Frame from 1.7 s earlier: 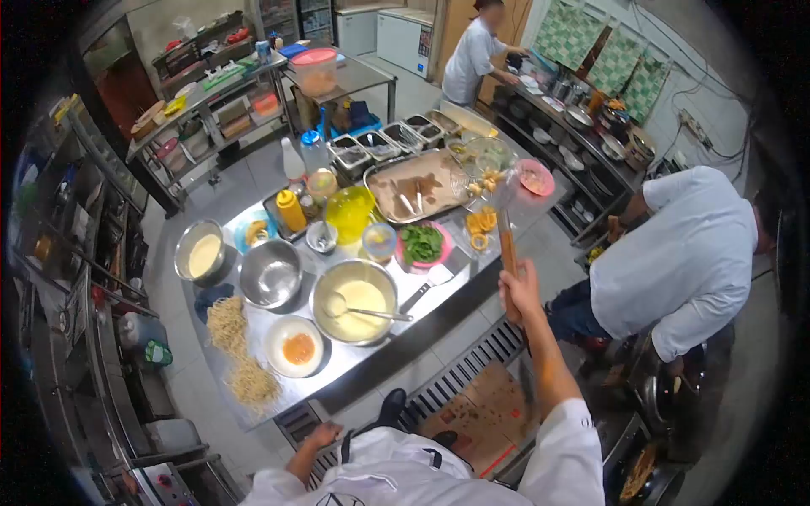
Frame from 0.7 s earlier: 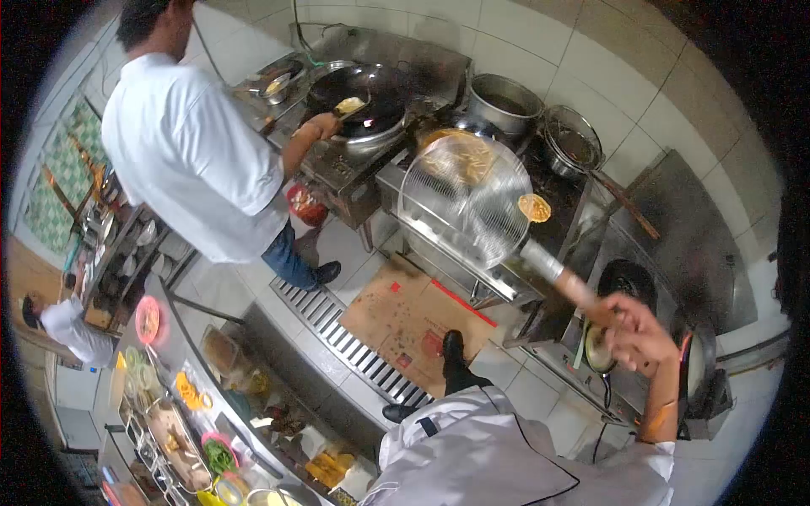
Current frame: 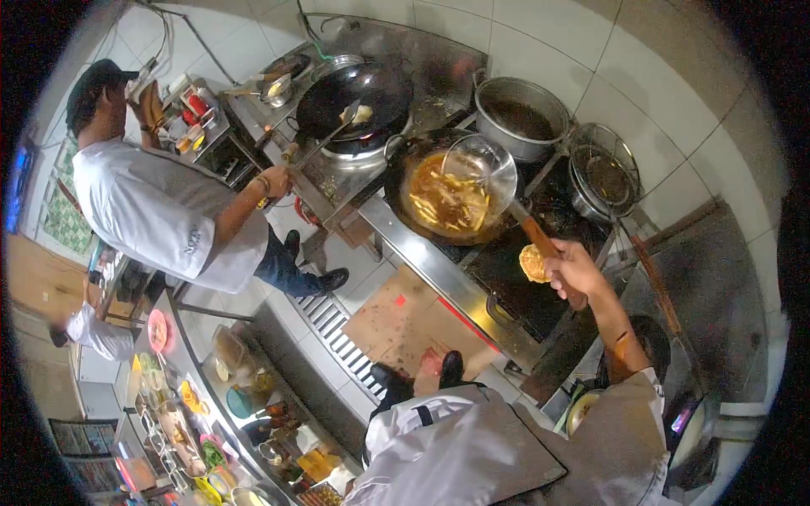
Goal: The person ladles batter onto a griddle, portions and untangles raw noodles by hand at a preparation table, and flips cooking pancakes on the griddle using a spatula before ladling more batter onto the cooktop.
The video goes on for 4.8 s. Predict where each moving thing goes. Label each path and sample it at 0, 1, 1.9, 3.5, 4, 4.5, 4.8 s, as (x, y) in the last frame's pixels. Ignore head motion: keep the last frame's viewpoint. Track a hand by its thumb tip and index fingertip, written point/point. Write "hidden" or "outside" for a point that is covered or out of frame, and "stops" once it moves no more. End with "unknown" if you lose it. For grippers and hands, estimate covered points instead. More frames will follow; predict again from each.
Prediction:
wire skimmer with wooden handle: (516, 210) (504, 205) (505, 189) (624, 220) hidden hidden hidden
left hand: (356, 448)/(359, 443) (325, 365)/(336, 367) (318, 396)/(337, 398) (346, 427)/(340, 420) unknown
right hand: (546, 258)/(540, 248) (534, 269)/(532, 238) (540, 267)/(545, 231) (660, 259)/(661, 262) unknown

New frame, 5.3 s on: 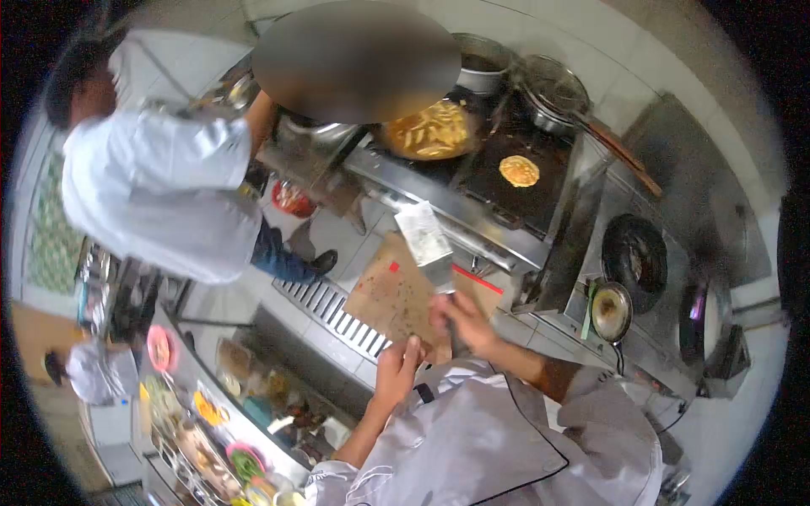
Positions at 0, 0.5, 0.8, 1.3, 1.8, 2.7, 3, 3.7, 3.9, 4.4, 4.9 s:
metal spatula with dark handle: (437, 266) (563, 203) (558, 200) (545, 186) (537, 172) (528, 187) (529, 191) (577, 177) (573, 174) (332, 378) (276, 491)
golden pancake: (519, 171) (519, 171) (519, 171) (518, 169) (519, 163) (493, 177) (487, 178) stops
left hand: (409, 336)/(415, 344) (500, 227)/(494, 219) (520, 203)/(512, 195) (518, 190)/(515, 184) (525, 186)/(520, 177) (505, 184)/(505, 164) (502, 184)/(501, 169) (488, 225)/(483, 212) (429, 279)/(420, 276) (334, 438)/(343, 436) outside
right hand: (441, 299)/(432, 300) (570, 206)/(565, 216) (565, 203)/(560, 212) (553, 193)/(547, 201) (543, 179)/(535, 184) (531, 189)/(528, 199) (528, 192)/(525, 202) (576, 197)/(571, 179) (559, 197)/(555, 183) (366, 361)/(358, 352) (287, 470)/(276, 474)

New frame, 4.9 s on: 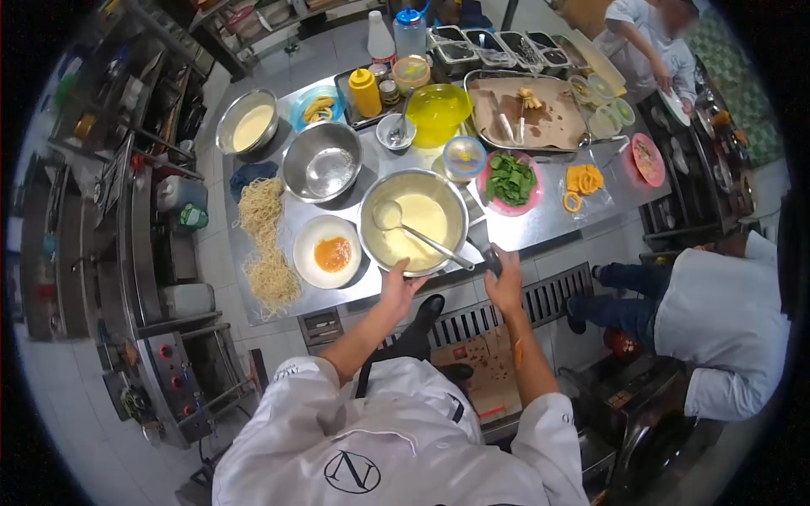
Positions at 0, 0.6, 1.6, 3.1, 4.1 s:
metal spatula with dark handle: (482, 237) (491, 214) hidden hidden hidden
large steel bowl of batter: (414, 223) (464, 285) (508, 492) (579, 483) outside
metal ladle: (420, 235) (465, 301) (483, 490) (565, 486) outside
left hand: (409, 256)/(406, 249) (434, 298)/(437, 297) outside/(487, 503) (602, 486)/(593, 467) outside/(566, 505)
right hand: (493, 267)/(496, 246) (511, 390)/(521, 380) outside outside outside

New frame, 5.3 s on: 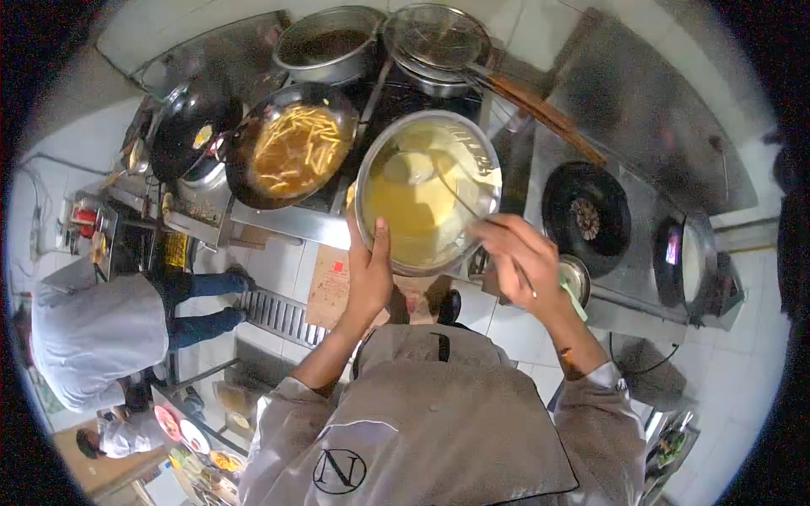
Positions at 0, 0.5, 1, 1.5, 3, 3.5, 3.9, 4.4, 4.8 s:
large steel bowl of batter: (428, 192) (378, 168) (398, 163) (401, 163) (369, 169) (351, 134) (338, 142) (338, 141) (281, 175)
metal ladle: (461, 202) (429, 212) (430, 212) (458, 202) (419, 192) (443, 89) (422, 91) (415, 64) (431, 92)
left hand: (376, 215)/(367, 197) (343, 194)/(323, 171) (351, 185)/(343, 168) (363, 189)/(342, 166) (332, 190)/(320, 172) (313, 158)/(301, 152) (305, 170)/(300, 167) (308, 168)/(305, 168) (260, 214)/(253, 210)
right hand: (499, 232)/(488, 213) (449, 244)/(442, 234) (461, 256)/(453, 242) (477, 242)/(473, 238) (468, 166)/(459, 190) (506, 40)/(491, 70) (459, 49)/(448, 73) (456, 12)/(444, 39) (468, 55)/(458, 76)

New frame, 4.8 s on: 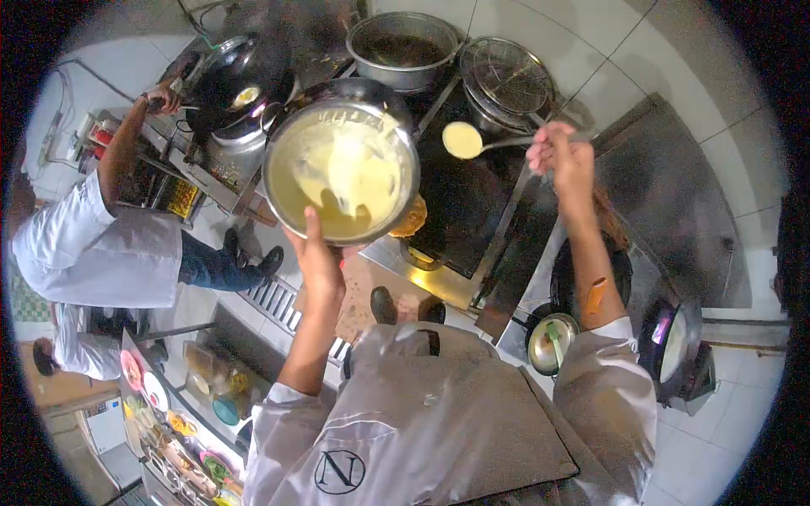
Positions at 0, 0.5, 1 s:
large steel bowl of batter: (340, 171) (301, 211) (295, 216)
metal ladle: (509, 142) (478, 186) (483, 181)
left hand: (311, 203)/(299, 195) (271, 253)/(270, 241) (264, 258)/(263, 244)
right hand: (553, 121)/(537, 136) (493, 181)/(486, 188) (503, 183)/(496, 189)

